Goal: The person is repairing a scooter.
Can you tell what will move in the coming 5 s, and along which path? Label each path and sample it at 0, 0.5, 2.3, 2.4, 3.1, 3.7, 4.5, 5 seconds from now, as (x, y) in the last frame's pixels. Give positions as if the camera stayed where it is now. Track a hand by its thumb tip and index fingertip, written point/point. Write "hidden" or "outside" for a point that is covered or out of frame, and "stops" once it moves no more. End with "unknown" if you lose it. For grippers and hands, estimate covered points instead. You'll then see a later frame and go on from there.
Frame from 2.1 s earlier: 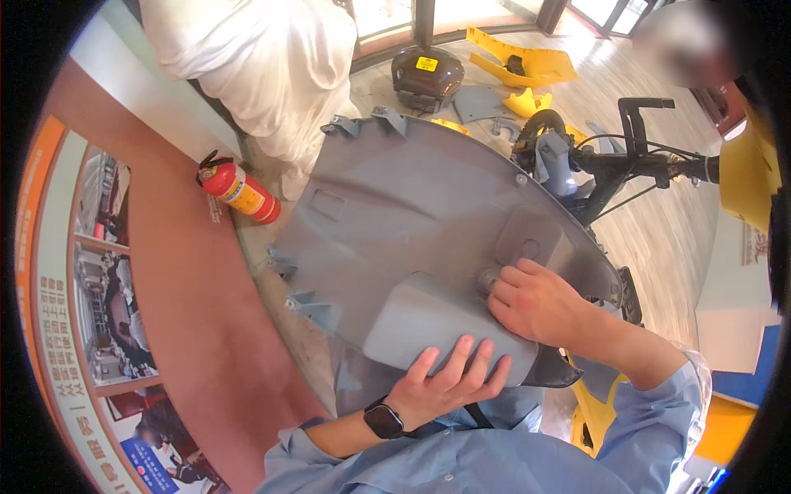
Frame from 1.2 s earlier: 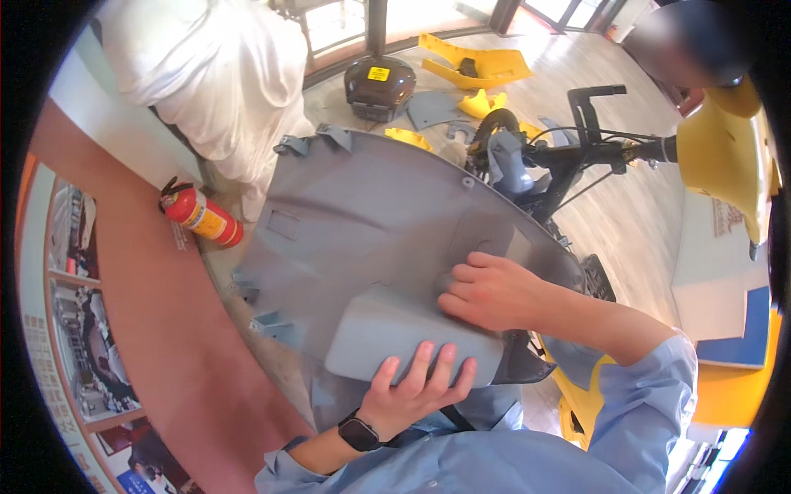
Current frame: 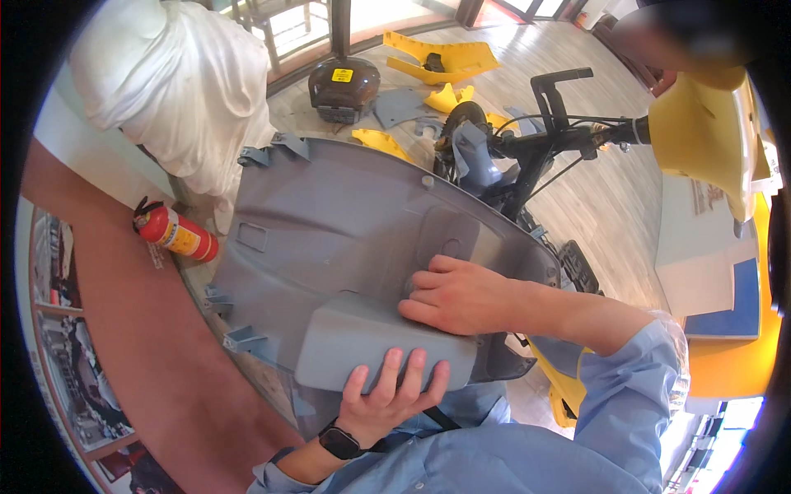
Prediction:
large gray plastic scooter panel: (368, 249) (375, 247) (393, 259) (394, 258) (396, 258) (395, 257) (387, 255) (386, 258)
small metal screwdriver bit: hidden hidden hidden hidden hidden (399, 368) (429, 308) (428, 302)
left hand: (421, 377)/(437, 362) (415, 375)/(431, 364) (439, 436)/(423, 376) (440, 436)/(425, 374) (446, 432)/(402, 364) (452, 427)/(456, 386) (414, 394)/(425, 383) (419, 391)/(430, 381)
right hand: (426, 323)/(416, 311) (422, 321)/(417, 309) (408, 381)/(405, 378) (408, 381)/(406, 379) (406, 383)/(406, 385) (411, 383)/(399, 378) (457, 318)/(454, 309) (445, 310)/(447, 303)

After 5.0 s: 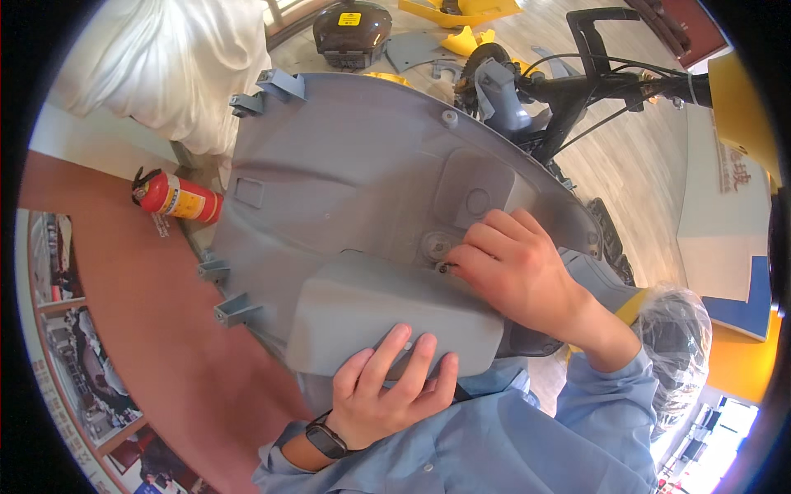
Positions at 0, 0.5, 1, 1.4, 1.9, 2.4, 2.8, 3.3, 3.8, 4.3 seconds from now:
large gray plastic scooter panel: (398, 210) (399, 211) (400, 207) (404, 208) (403, 212) (403, 206) (416, 211) (454, 206) (450, 206) (443, 215)
gray plastic storage bin: (393, 315) (393, 316) (394, 318) (392, 318) (390, 319) (394, 317) (399, 318) (420, 330) (418, 332) (408, 327)
small metal screwdriver bit: (447, 264) (443, 266) hidden hidden hidden hidden (476, 362) (458, 367) stops
left hand: (433, 369)/(447, 359) (434, 368)/(452, 353) (436, 372)/(458, 350) (436, 377)/(427, 340) (439, 373)/(431, 337) (435, 371)/(434, 336) (426, 388)/(422, 341) (428, 262)/(422, 242) (436, 260)/(413, 253) (207, 191)/(210, 231)
right hand: (468, 274)/(470, 266) (468, 282)/(462, 271) (467, 295)/(474, 283) (447, 280)/(457, 269) (452, 284)/(453, 276) (467, 267)/(473, 256) (463, 378)/(501, 342) (452, 365)/(482, 348) stops

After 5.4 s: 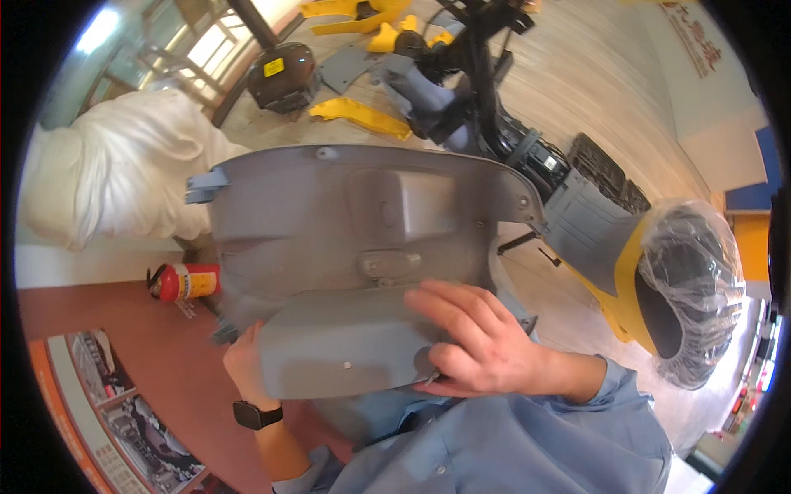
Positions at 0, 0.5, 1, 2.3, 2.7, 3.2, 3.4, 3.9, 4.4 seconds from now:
large gray plastic scooter panel: (352, 240) (341, 195) (327, 253) (212, 101) (212, 111) (237, 103) (245, 100) (312, 122) (320, 124)
gray plastic storage bin: (356, 343) (317, 301) (447, 187) (407, 192) (354, 138) (362, 151) hidden hidden hidden
left hand: (271, 336)/(263, 329) (280, 334)/(275, 318) (290, 337)/(284, 344) (224, 164)/(219, 173) (235, 154)/(230, 165) (270, 106)/(264, 117) (288, 89)/(277, 102) (265, 121)/(269, 133) (307, 186)/(310, 173)
right hand: (432, 375)/(440, 350) (425, 375)/(471, 309) (552, 204)/(493, 186) (461, 216)/(460, 180) (359, 144)/(386, 129) (358, 154)/(374, 144) (350, 144)/(352, 147) (336, 118)/(351, 106) (379, 141)/(378, 149)

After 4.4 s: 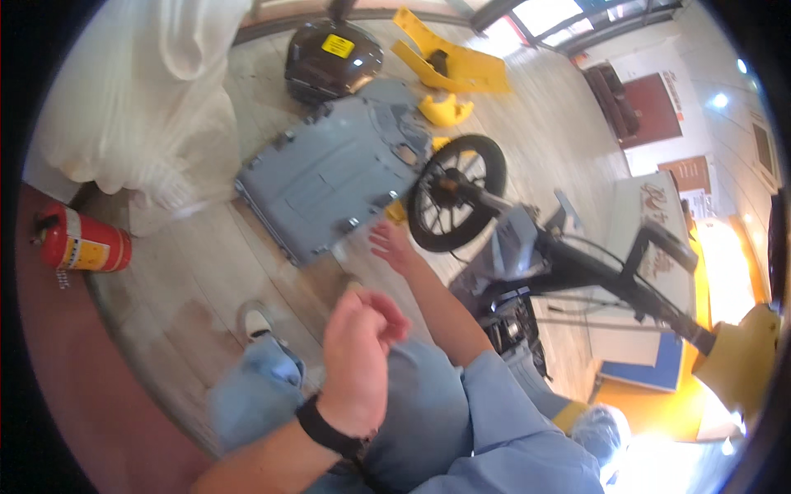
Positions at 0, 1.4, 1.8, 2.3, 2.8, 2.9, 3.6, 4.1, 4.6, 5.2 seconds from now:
left hand: (381, 321)/(390, 302) (439, 255)/(439, 254) (476, 248)/(479, 260) (511, 268)/(509, 269) (436, 241)/(441, 238) (441, 241)/(446, 239) (516, 296)/(517, 282) (525, 319)/(535, 299) (494, 271)/(490, 269) (491, 268)/(486, 265)
right hand: (382, 222)/(373, 225) (486, 303)/(491, 305) (496, 334)/(496, 332) (523, 328)/(513, 328) (496, 349)/(480, 342) (521, 327)/(509, 322) (528, 302)/(525, 301) (522, 310)/(521, 315) (535, 330)/(536, 330) (517, 324)/(517, 327)

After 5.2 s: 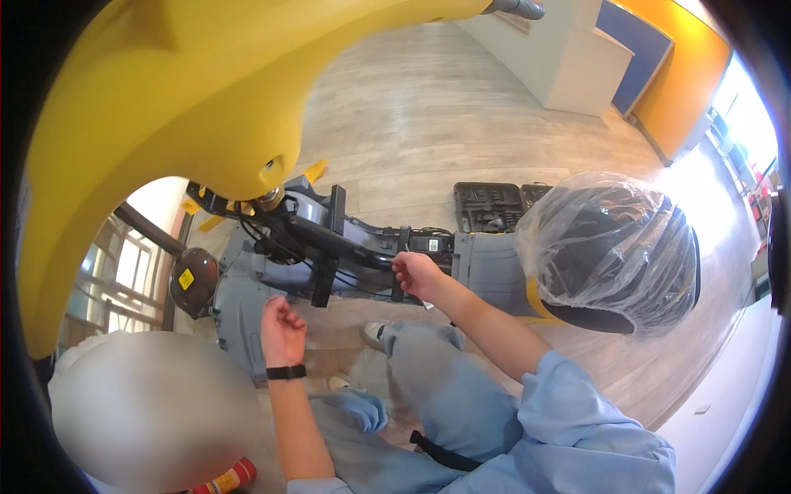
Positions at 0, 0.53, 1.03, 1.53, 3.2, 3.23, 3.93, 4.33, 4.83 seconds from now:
small metal screwdriver bit: hidden (352, 252) hidden hidden hidden hidden hidden (448, 214) hidden
left hand: (278, 299)/(276, 301) (292, 303)/(296, 304) (308, 291)/(323, 290) (310, 288)/(321, 291) (290, 282)/(279, 284) (288, 283)/(277, 285) (283, 286)/(273, 291) (278, 288)/(275, 288) (262, 290)/(268, 291)
right hand: (393, 260)/(395, 262) (353, 251)/(363, 258) (393, 237)/(403, 254) (387, 233)/(388, 237) (413, 215)/(417, 231) (416, 214)/(420, 230) (437, 210)/(439, 227) (447, 210)/(438, 227) (477, 254)/(474, 273)

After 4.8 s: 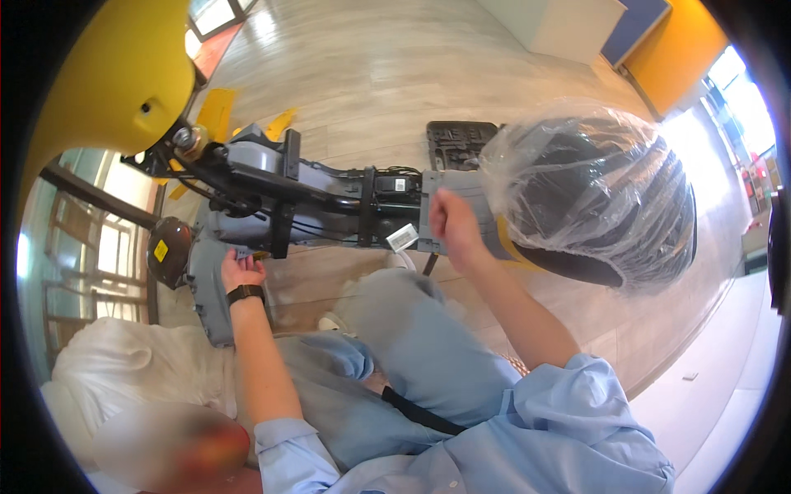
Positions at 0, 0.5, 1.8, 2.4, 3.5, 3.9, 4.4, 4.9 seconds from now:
plastic-wrapped black scooter seat: (591, 198) (591, 198) (591, 198) (613, 204) (467, 141) (524, 155) (602, 161) (602, 161)
small metal screwdriver bit: hidden hidden (565, 384) hidden (697, 207) (691, 220) (688, 225) hidden
left hand: (228, 249)/(234, 249) (220, 254)/(225, 259) (417, 234)/(414, 234) (407, 219)/(404, 216) (415, 273)/(399, 238) (458, 324)/(456, 308) (581, 400)/(588, 385) (619, 374)/(643, 363)
right hand: (442, 191)/(439, 212) (457, 288)/(457, 303) (562, 399)/(567, 402) (669, 245)/(665, 251) (688, 212)/(691, 217) (681, 214)/(679, 229) (680, 218)/(676, 232) (658, 192)/(659, 195)

